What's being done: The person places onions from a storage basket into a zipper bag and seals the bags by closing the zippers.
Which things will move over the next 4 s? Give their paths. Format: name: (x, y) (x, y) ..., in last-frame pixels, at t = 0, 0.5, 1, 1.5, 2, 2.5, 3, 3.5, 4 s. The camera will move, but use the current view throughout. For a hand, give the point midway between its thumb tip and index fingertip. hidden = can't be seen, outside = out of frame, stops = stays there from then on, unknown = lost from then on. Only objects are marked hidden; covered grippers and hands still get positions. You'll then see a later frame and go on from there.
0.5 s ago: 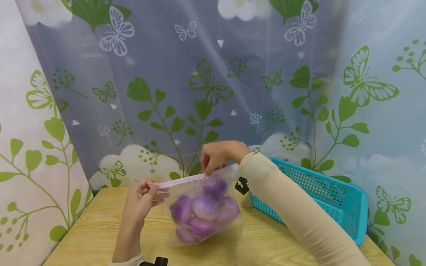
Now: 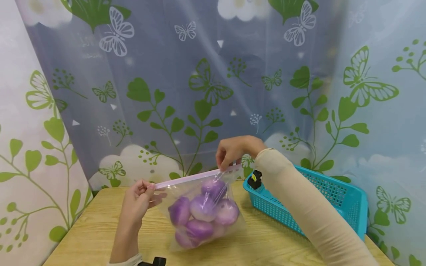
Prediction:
left hand: (158, 185) (156, 185) (157, 180) (170, 181) (181, 193) (176, 190) (175, 191) (177, 191) (188, 197)
right hand: (222, 169) (231, 167) (228, 167) (226, 168) (228, 171) (222, 183) (222, 185) (222, 188) (213, 191)

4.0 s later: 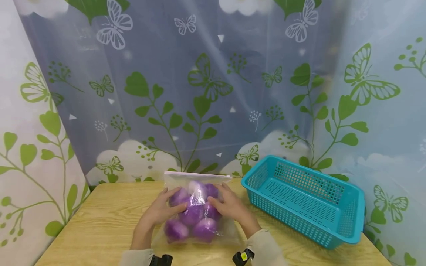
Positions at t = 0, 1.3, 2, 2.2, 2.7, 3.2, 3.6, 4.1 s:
right hand: (211, 188) (211, 190) (209, 193) (209, 194) (209, 195) (211, 197) unknown

